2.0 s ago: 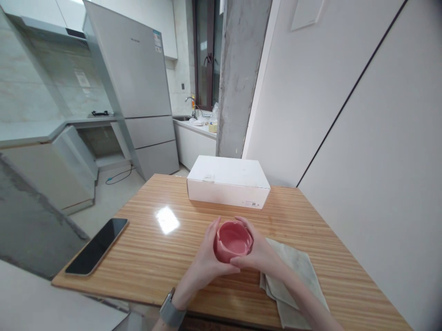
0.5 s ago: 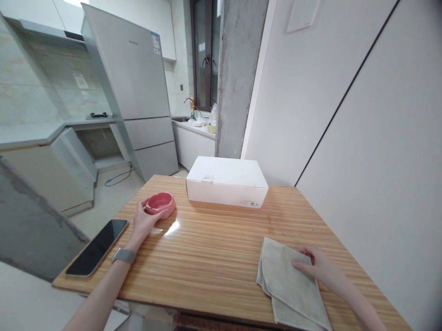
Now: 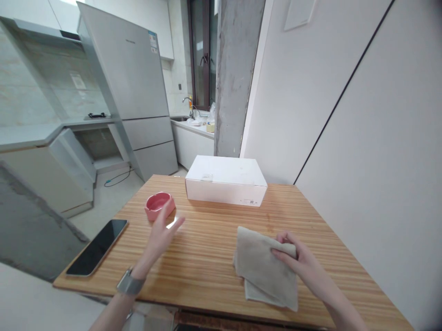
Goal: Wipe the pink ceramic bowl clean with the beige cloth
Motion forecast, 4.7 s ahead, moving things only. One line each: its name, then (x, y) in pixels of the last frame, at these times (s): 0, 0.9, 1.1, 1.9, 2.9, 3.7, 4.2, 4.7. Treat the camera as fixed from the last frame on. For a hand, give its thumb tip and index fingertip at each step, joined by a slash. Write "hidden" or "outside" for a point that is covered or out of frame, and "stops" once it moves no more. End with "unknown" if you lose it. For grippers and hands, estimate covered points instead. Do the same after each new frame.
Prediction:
beige cloth: (265, 267) (141, 247) stops
left hand: (182, 216)/(173, 201) (134, 233)/(126, 228) (139, 230)/(133, 222) (233, 252)/(236, 259) stops
right hand: (273, 249)/(279, 249) (246, 237)/(244, 235) (253, 238)/(251, 237) (234, 255)/(231, 259) stops

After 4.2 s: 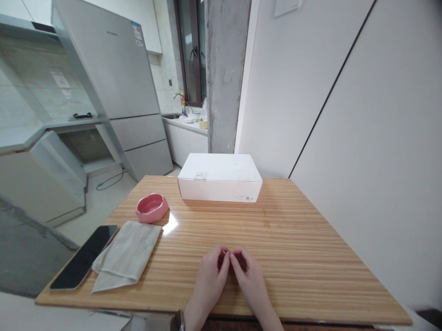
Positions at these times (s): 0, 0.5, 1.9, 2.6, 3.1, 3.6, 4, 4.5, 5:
pink ceramic bowl: (152, 208) (152, 208) (152, 208) (154, 206) (175, 209) (219, 211) stops
left hand: (229, 253)/(233, 258) (229, 253)/(233, 258) (218, 247)/(221, 250) (163, 208)/(144, 193) (183, 209)/(165, 195) (230, 219)/(211, 194) (233, 220)/(213, 195) (201, 218)/(192, 205) (148, 253)/(145, 249)

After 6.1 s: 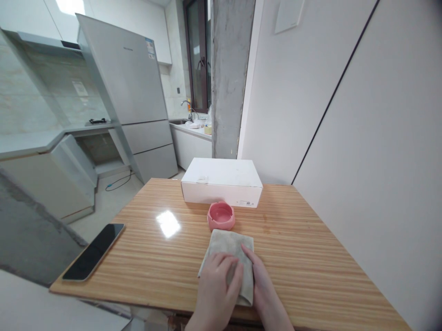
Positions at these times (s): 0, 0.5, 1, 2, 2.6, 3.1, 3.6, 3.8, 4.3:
beige cloth: (229, 257) (252, 257) (263, 247) (227, 203) (229, 209) (229, 208) (228, 205) (226, 208) (223, 209)
left hand: (237, 263)/(240, 258) (225, 233)/(213, 200) (227, 231)/(217, 203) (231, 234)/(221, 205) (230, 236)/(222, 204) (228, 232)/(217, 205) (220, 216)/(219, 206) (215, 210)/(223, 205) (210, 207)/(224, 207)
right hand: (239, 246)/(233, 247) (260, 244)/(252, 245) (272, 239)/(267, 241) (233, 215)/(230, 206) (227, 227)/(220, 231) (224, 222)/(224, 235) (223, 216)/(219, 224) (219, 219)/(216, 225) (216, 228)/(213, 234)

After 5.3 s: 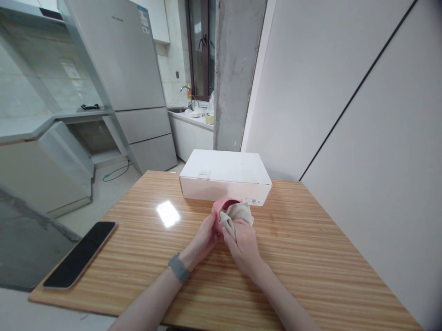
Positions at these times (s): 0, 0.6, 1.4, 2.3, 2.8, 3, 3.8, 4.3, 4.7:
left hand: (216, 211)/(230, 211) (217, 215)/(226, 219) (219, 213)/(233, 215) (222, 215)/(233, 213) unknown
right hand: (225, 228)/(221, 236) (226, 226)/(222, 232) (230, 231)/(227, 239) (233, 223)/(227, 228) (223, 230)/(218, 229) (222, 238)/(215, 236) (231, 228)/(224, 230) (227, 238)/(220, 238) (224, 235)/(217, 224)

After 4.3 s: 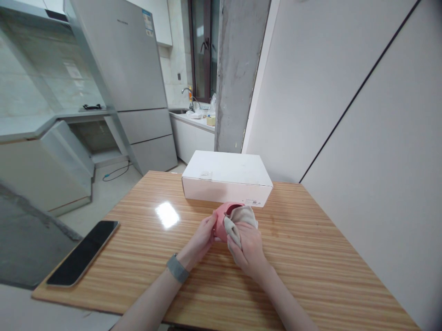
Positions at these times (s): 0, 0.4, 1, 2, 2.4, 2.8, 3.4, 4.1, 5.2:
right hand: (230, 237)/(222, 238) (227, 234)/(219, 224) (234, 229)/(227, 225) (232, 227)/(225, 230) (235, 223)/(228, 223) (230, 229)/(225, 234) (233, 227)/(228, 232) (236, 221)/(229, 217) (233, 225)/(232, 235)

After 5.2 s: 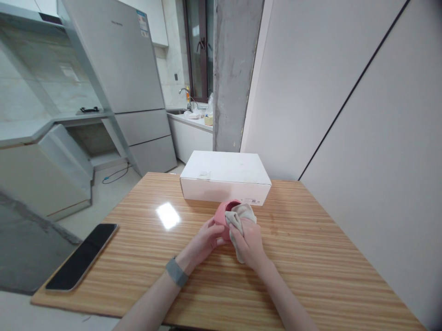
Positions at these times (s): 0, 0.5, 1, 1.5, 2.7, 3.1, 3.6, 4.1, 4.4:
left hand: (225, 226)/(231, 217) (225, 221)/(230, 219) (218, 213)/(229, 212) (218, 215)/(229, 214) (216, 211)/(227, 212) (223, 218)/(231, 213) (220, 216)/(227, 216) (216, 212)/(227, 216) (224, 224)/(228, 213)
right hand: (231, 224)/(230, 234) (235, 222)/(228, 223) (226, 227)/(222, 231) (227, 233)/(224, 239) (226, 233)/(224, 241) (233, 223)/(227, 226) (227, 226)/(223, 226) (225, 231)/(222, 238) (231, 225)/(227, 233)

